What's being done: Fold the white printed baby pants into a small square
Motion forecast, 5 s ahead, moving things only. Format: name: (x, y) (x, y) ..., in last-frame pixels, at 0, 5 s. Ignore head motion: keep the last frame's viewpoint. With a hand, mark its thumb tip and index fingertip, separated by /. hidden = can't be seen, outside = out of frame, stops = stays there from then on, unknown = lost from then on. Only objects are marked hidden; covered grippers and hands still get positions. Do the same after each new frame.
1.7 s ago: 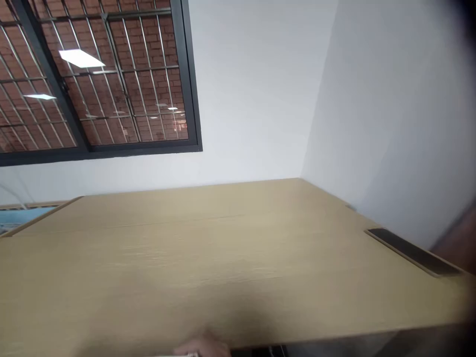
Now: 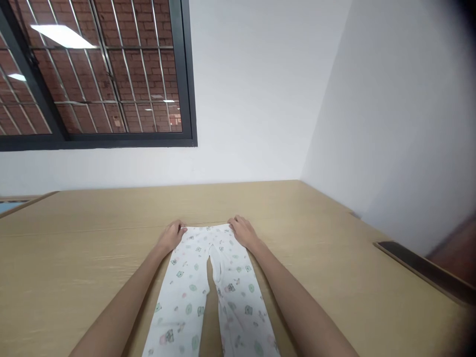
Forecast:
white printed baby pants: (210, 278) (196, 325)
right hand: (232, 225)/(228, 226) outside

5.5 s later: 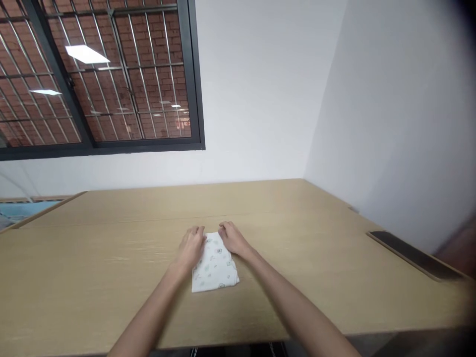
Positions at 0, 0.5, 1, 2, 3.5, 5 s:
white printed baby pants: (214, 263) (214, 258) (214, 267) (212, 253) (209, 244) (220, 245)
left hand: (204, 239)/(207, 235) (229, 314)/(225, 295) (233, 311)/(225, 281) (196, 266)/(198, 270) (214, 255)/(196, 236) (215, 249)/(213, 242)
right hand: (221, 229)/(218, 227) (193, 308)/(177, 293) (204, 252)/(197, 239) (229, 271)/(223, 264) (213, 244)/(214, 229) (233, 221)/(238, 215)

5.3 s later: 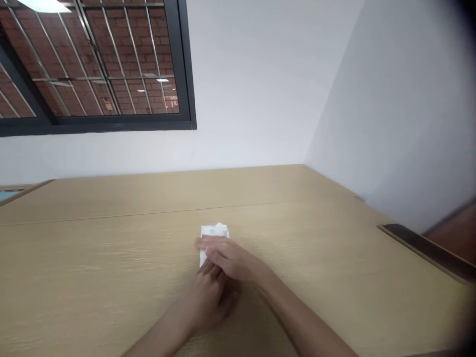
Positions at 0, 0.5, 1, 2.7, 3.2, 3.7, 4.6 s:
white printed baby pants: (214, 239) (213, 246) (215, 248) hidden outside (190, 352) (216, 267)
left hand: (231, 292)/(236, 265) (231, 295)/(232, 259) (200, 242)/(197, 250) unknown
right hand: (208, 250)/(196, 246) (215, 236)/(208, 224) (225, 226)/(223, 219) unknown

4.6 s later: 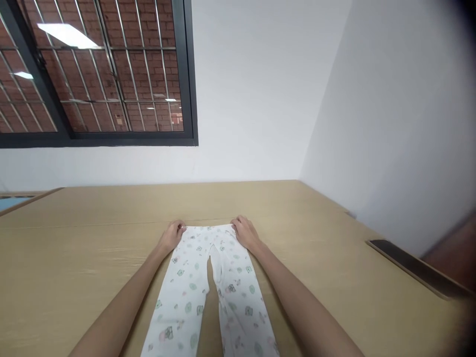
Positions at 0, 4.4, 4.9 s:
white printed baby pants: (210, 278) (198, 299) (200, 303)
right hand: (234, 224)/(232, 226) (190, 256)/(186, 239) outside

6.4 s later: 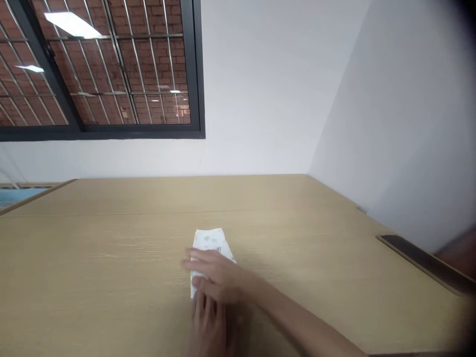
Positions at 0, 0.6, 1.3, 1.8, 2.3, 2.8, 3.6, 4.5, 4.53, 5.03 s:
white printed baby pants: (212, 253) (214, 269) (212, 264) (211, 248) (211, 239) (205, 234) (214, 241) (221, 243) (221, 242) (220, 237)
left hand: (226, 312)/(222, 286) (235, 318)/(225, 285) (201, 297)/(207, 284) (193, 250)/(193, 257) (195, 228)/(193, 231) (211, 240)/(213, 228) (217, 251)/(208, 234) (214, 244)/(211, 235) (213, 244)/(210, 236) (233, 282)/(237, 259)
right hand: (196, 278)/(182, 262) (199, 258)/(191, 242) (212, 252)/(207, 244) (225, 256)/(219, 255) (219, 228)/(222, 227) (215, 229)/(208, 226) (214, 245)/(213, 226) (230, 218)/(233, 214) (231, 217)/(234, 213) (209, 249)/(202, 249)

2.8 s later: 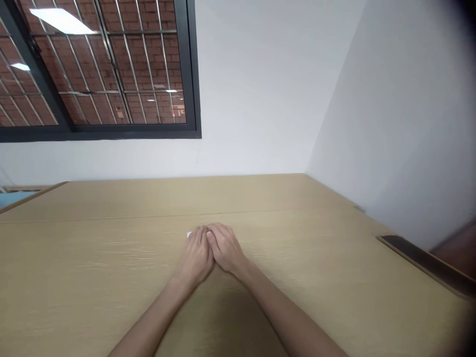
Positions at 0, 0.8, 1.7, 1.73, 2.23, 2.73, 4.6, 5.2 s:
white printed baby pants: (201, 238) (210, 245) (218, 248) (217, 247) (217, 241) (216, 245) hidden outside
left hand: (207, 245)/(210, 232) (213, 256)/(204, 238) (210, 249)/(207, 239) (209, 250)/(206, 241) (230, 289)/(234, 264) (225, 268)/(230, 261) unknown
right hand: (210, 234)/(204, 230) (210, 250)/(209, 229) (227, 221)/(230, 216) (228, 220)/(231, 215) (205, 255)/(197, 254) (222, 235)/(218, 221) unknown

